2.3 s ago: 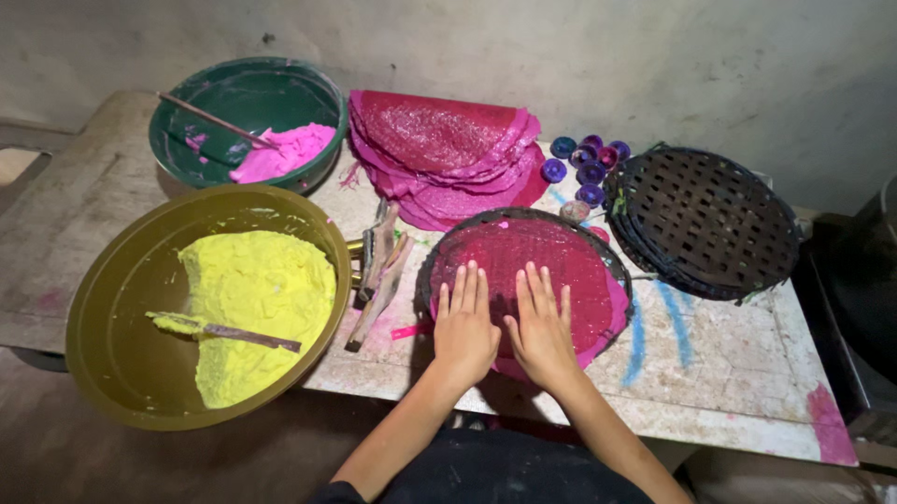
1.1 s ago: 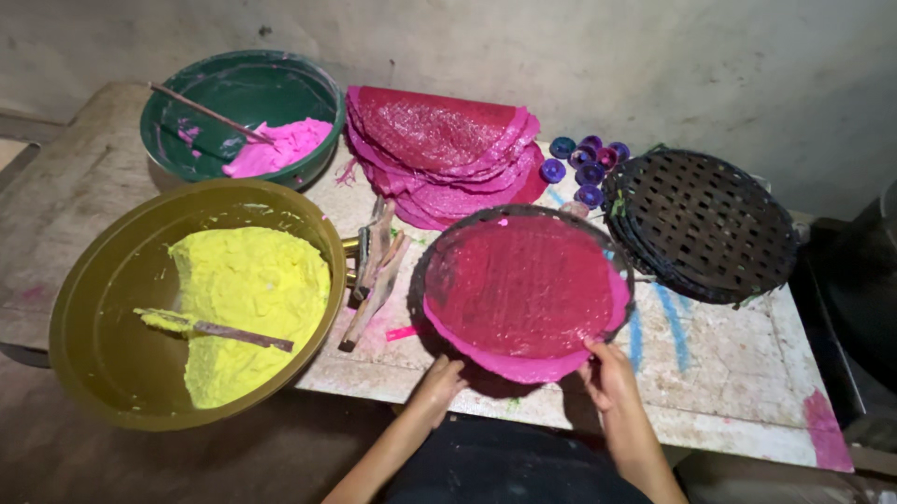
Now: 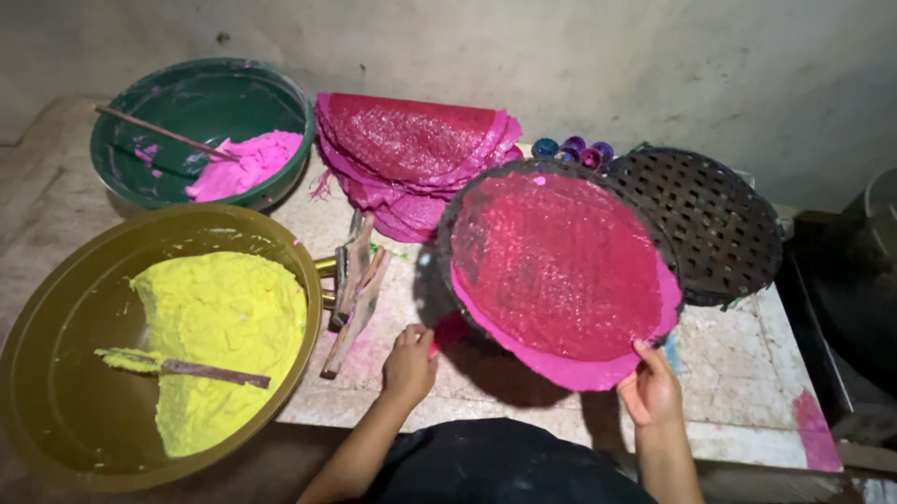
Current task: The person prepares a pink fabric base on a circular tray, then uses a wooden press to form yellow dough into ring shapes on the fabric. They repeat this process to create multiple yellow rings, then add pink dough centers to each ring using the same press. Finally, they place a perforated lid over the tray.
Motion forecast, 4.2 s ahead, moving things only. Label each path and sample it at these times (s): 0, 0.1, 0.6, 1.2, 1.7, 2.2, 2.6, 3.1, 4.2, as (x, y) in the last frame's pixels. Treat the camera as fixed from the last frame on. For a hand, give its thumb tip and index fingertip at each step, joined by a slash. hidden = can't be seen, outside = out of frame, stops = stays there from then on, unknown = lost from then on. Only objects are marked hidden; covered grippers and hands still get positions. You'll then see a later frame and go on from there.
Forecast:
round dark woven tray: (559, 266) (574, 253) (614, 226) (607, 249) (589, 257) (621, 255) (630, 269) (604, 266) (516, 304)
bright pink round cloth: (565, 288) (581, 278) (615, 249) (611, 271) (594, 277) (620, 277) (628, 288) (605, 287) (525, 320)
dark red round mesh cloth: (556, 266) (571, 256) (610, 229) (604, 248) (585, 255) (616, 255) (623, 268) (597, 265) (522, 307)
pink plastic spatula: (443, 333) (436, 333) (402, 324) stops
left hand: (437, 357)/(428, 330) (427, 354)/(421, 326) (472, 273)/(474, 259) (469, 261)/(472, 245) (458, 271)/(455, 269) (486, 287)/(487, 274) (482, 290)/(481, 288) (455, 313)/(458, 308) (454, 358)/(453, 340)
right hand: (643, 343)/(635, 323) (653, 336)/(644, 315) (680, 320)/(680, 293) (677, 336)/(676, 310) (664, 332)/(662, 310) (683, 343)/(684, 319) (691, 355)/(694, 329) (672, 349)/(669, 329) (584, 361)/(610, 328)

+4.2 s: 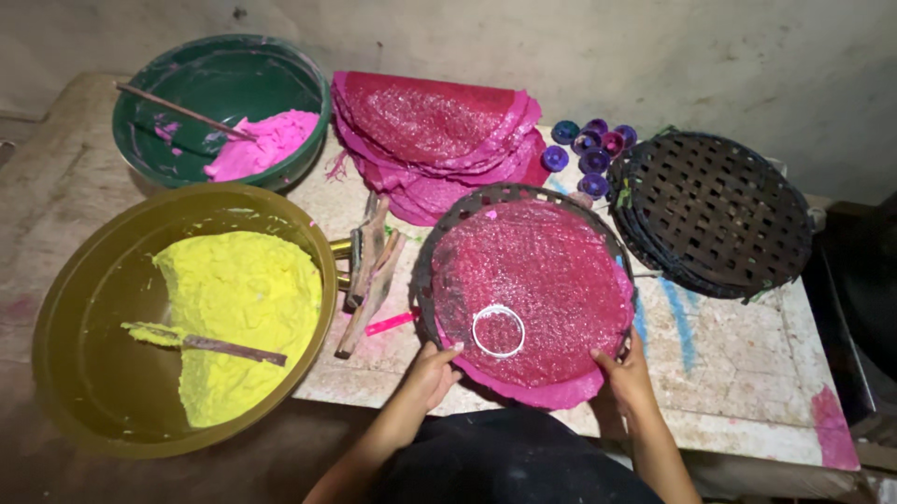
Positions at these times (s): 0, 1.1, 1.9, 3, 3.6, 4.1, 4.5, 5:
round dark woven tray: (524, 291) (521, 291) (519, 288) (516, 290) (522, 290) (524, 279) (520, 273) (520, 273)
bright pink round cloth: (533, 308) (512, 320) (509, 308) (512, 289) (519, 293) (519, 286) hidden hidden
dark red round mesh cloth: (530, 294) (542, 276) (559, 299) (523, 297) (530, 299) (532, 288) (524, 272) (524, 272)
thin white ring: (498, 330) (530, 265) hidden (509, 315) (497, 326) stops
pink plastic spatula: (397, 321) (397, 321) (397, 321) (397, 321) (397, 321) (391, 340) (402, 300) (226, 222)
left hand: (459, 346)/(459, 327) (452, 343)/(419, 316) (441, 270)/(438, 255) (450, 241)/(436, 231) (389, 331)/(394, 305) (387, 388)/(373, 370) (413, 373)/(410, 343) (104, 416)/(41, 414)
right hand: (592, 350)/(620, 317) (540, 287)/(542, 278) (643, 282)/(637, 272) (521, 343)/(519, 337) (643, 346)/(659, 329) (608, 329)/(641, 310) (438, 349)/(429, 340) (301, 225)/(295, 219)

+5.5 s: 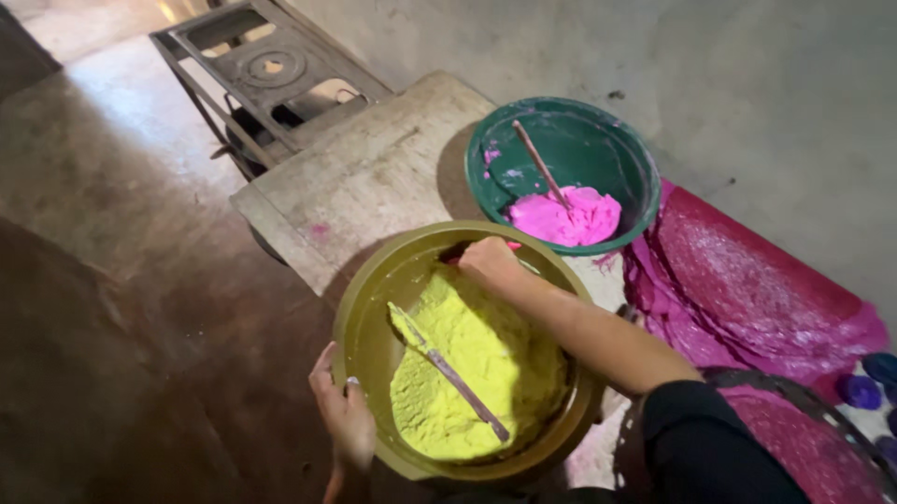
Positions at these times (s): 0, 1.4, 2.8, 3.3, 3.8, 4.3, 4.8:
wooden press with brass cylinder: hidden (621, 361) (350, 370) (348, 359) (349, 360) (337, 364) (421, 365)
flat wooden stick with yellow dough: (448, 372) (448, 372) (448, 372) (455, 386) (457, 386) (514, 318) (500, 386)
left hand: (350, 378)/(333, 346) (642, 489)/(633, 416) (382, 404)/(387, 391) (367, 367)/(361, 351) (368, 367)/(355, 348) (361, 372)/(342, 348) (427, 408)/(437, 384)
right hand: (472, 259)/(473, 258) outside/(748, 438) (469, 379)/(472, 358) (449, 379)/(454, 373) (444, 372)/(446, 366) (509, 330)/(505, 318) (542, 421)/(496, 377)

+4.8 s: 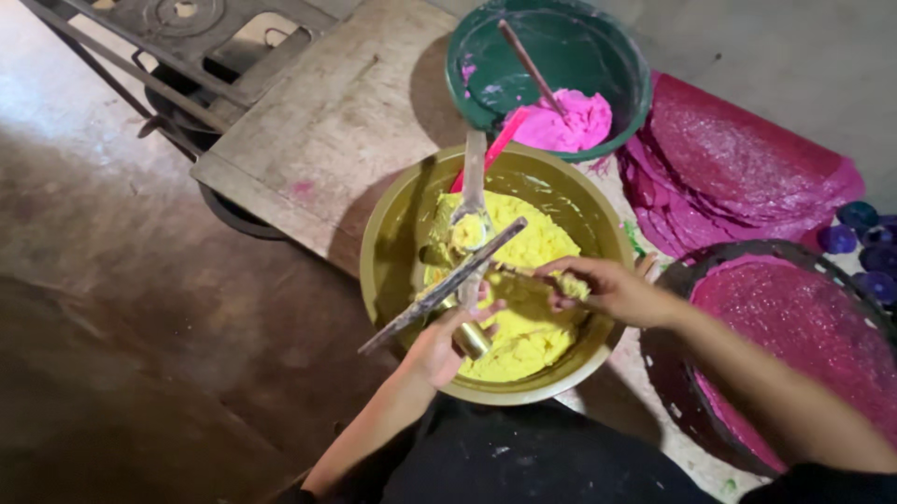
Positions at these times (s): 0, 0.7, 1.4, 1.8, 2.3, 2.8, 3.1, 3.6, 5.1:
wooden press with brass cylinder: (455, 277) (463, 263) (448, 220) (442, 281) (380, 260) (385, 260) (389, 241) (459, 281) (462, 279)
flat wooden stick with yellow dough: (540, 280) (511, 312) (486, 284) (549, 290) (528, 243) (495, 295) (530, 289) (569, 275) (637, 283)
left hand: (469, 308)/(475, 289) (496, 290)/(492, 267) (475, 261)/(472, 222) (463, 321)/(469, 290) (408, 260)/(392, 238) (411, 255)/(399, 236) (412, 241)/(386, 217) (484, 298)/(478, 241) (492, 291)/(485, 232)
right hand: (582, 310)/(534, 274) (552, 348)/(530, 346) (516, 260)/(500, 237) (548, 303)/(545, 302) (503, 251)/(500, 246) (486, 301)/(479, 289) (561, 300)/(548, 296) (540, 290)/(537, 285) (586, 299)/(561, 278)

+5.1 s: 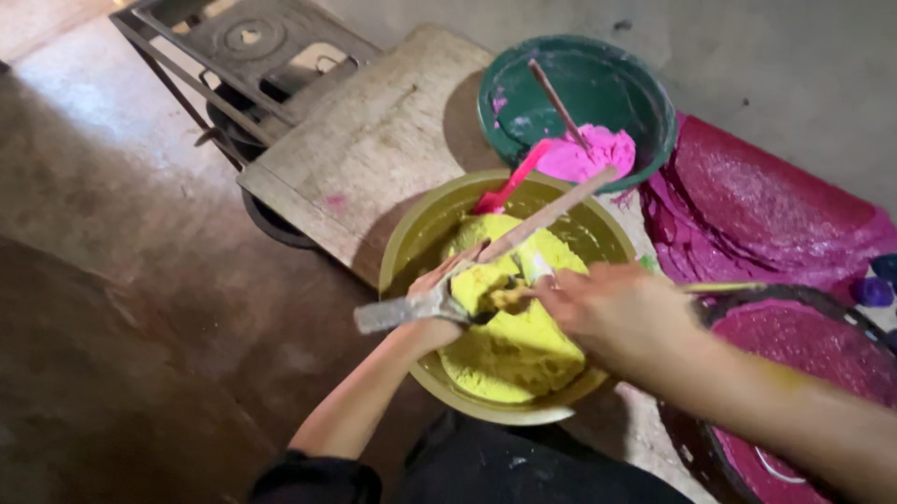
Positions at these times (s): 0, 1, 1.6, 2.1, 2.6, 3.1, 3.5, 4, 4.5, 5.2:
thin white ring: (782, 456) (782, 456) (782, 456) (782, 456) (782, 456) (782, 456) (782, 456) (782, 456) (783, 434) (797, 428)
wooden press with brass cylinder: (462, 287) (473, 249) (471, 227) (449, 234) (439, 244) (456, 260) (693, 407) outside outside (892, 471)
flat wooden stick with yellow dough: (617, 290) (521, 233) (528, 292) (600, 246) (586, 259) (513, 289) stops
left hand: (491, 300)/(486, 244) (479, 250)/(457, 203) (490, 229)/(444, 176) (448, 273)/(455, 242) (438, 293)/(455, 254) (455, 318)/(468, 293) (674, 435)/(682, 400) outside (775, 414)/(766, 381) (804, 309)/(849, 328)
right hand: (574, 307)/(552, 287) (564, 304)/(546, 249) (537, 310)/(534, 280) (628, 272)/(614, 250) (606, 277)/(596, 252) (580, 307)/(581, 230) (850, 382)/(739, 355) outside outside outside

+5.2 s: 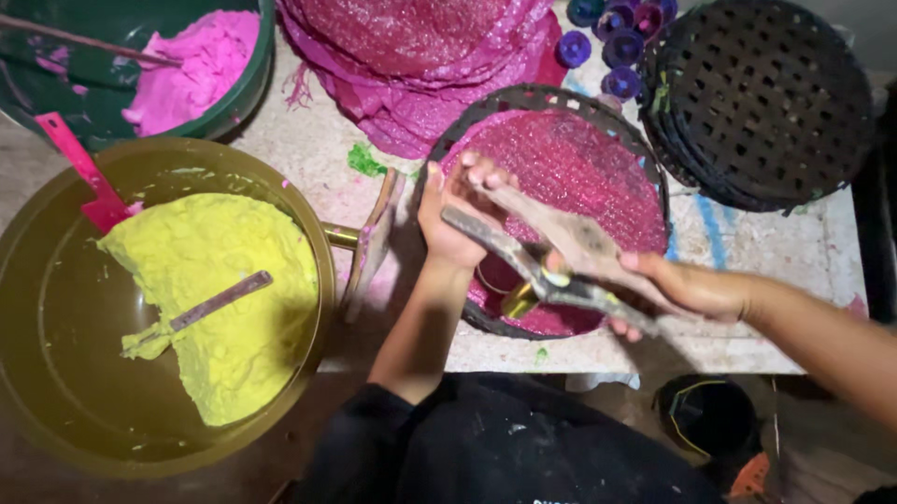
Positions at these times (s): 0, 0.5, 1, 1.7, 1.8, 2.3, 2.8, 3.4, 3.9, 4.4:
thin white ring: (502, 267) (502, 267) (502, 267) (505, 259) (504, 259) (479, 214) (476, 228) stops
wooden press with brass cylinder: (558, 266) (506, 246) (506, 225) (653, 230) (675, 228) (686, 243) (511, 210) (490, 197) (484, 201) (635, 211)
left hand: (421, 170)/(465, 164) (380, 183)/(400, 187) (396, 158)/(416, 166) (500, 281)/(495, 204) (501, 295)/(502, 212) (486, 231)/(457, 161) (377, 134)/(420, 147) (373, 145)/(397, 163) (367, 141)/(392, 162) (475, 253)/(474, 178)
right hand: (616, 257)/(589, 306) (556, 242)/(582, 294) (554, 233)/(566, 255) (719, 259)/(668, 290) (743, 274)/(667, 288) (744, 292)/(667, 299) (566, 204)/(578, 255) (532, 199)/(556, 220) (527, 205)/(543, 227) (697, 249)/(653, 272)

